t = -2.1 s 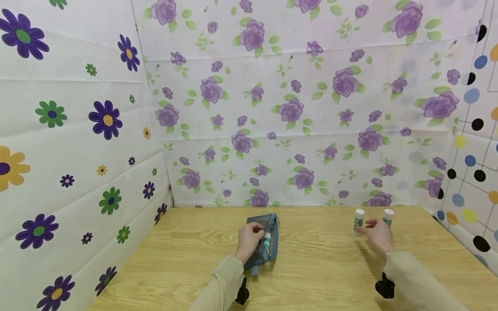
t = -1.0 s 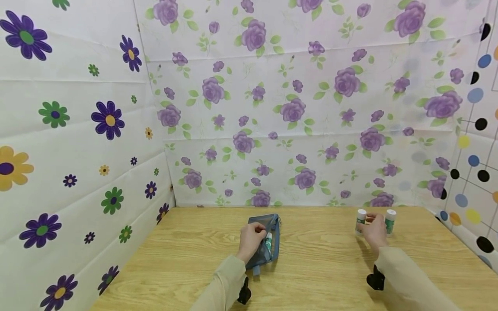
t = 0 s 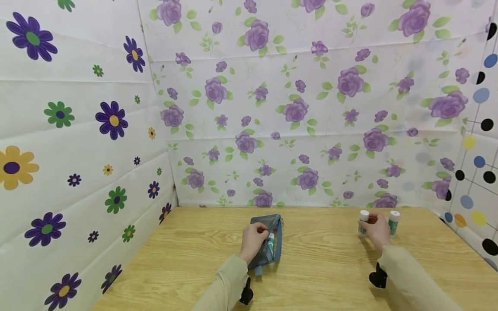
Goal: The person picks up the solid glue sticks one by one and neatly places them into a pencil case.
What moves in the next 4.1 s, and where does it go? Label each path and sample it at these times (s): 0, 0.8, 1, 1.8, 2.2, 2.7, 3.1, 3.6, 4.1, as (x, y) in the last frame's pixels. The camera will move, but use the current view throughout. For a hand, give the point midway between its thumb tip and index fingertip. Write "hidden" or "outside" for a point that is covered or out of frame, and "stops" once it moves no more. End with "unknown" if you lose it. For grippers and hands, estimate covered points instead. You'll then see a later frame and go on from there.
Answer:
white and green glue stick: (363, 223) (357, 220) (353, 218) (343, 219) (337, 220) (332, 223) (327, 224) (323, 225) (316, 227)
right hand: (358, 216) (352, 213) (348, 212) (338, 211) (331, 211) (326, 213) (323, 214) (319, 216) (313, 218)

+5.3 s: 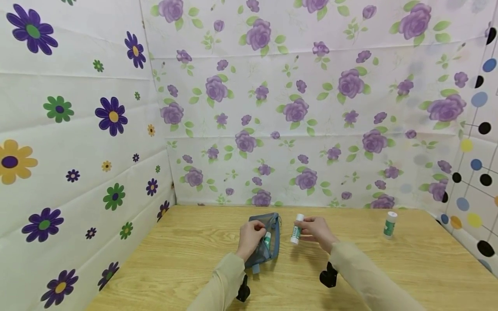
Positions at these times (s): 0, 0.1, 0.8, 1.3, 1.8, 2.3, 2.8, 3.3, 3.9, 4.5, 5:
white and green glue stick: (297, 229) (296, 229) (286, 233) (281, 235) (278, 237) (276, 239) (273, 241) (274, 241) (269, 241) stops
right hand: (294, 220) (293, 219) (283, 223) (279, 225) (275, 227) (273, 230) (271, 232) (271, 233) (270, 234) (276, 229) (284, 227)

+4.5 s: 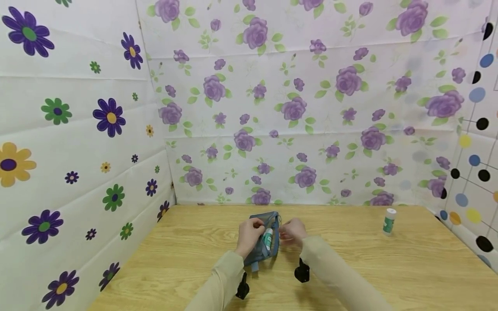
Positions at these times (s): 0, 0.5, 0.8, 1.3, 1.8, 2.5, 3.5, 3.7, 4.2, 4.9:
right hand: (275, 227) (283, 225) (288, 225) (296, 220) (303, 216) (323, 216) (360, 225) (367, 225) (381, 223) (388, 220)

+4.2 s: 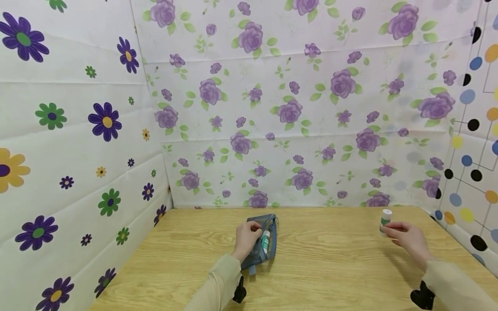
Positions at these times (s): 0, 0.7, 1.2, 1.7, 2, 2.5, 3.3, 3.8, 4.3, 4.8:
white and green glue stick: (385, 222) (385, 222) (385, 222) (385, 222) (385, 222) (386, 222) (385, 222) (384, 222) (375, 220) (368, 221)
right hand: (378, 224) (384, 221) (383, 217) (382, 214) (380, 216) (380, 214) (379, 214) (378, 213) (370, 211) (364, 211)

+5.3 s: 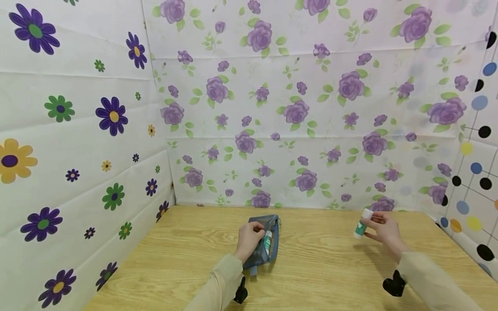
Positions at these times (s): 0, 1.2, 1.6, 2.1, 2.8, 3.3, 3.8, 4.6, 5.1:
white and green glue stick: (363, 224) (341, 225) (332, 226) (324, 225) (313, 229) (306, 231) (298, 234) (285, 238) (278, 239)
right hand: (360, 214) (338, 214) (330, 214) (322, 214) (311, 217) (304, 220) (295, 222) (282, 226) (276, 228)

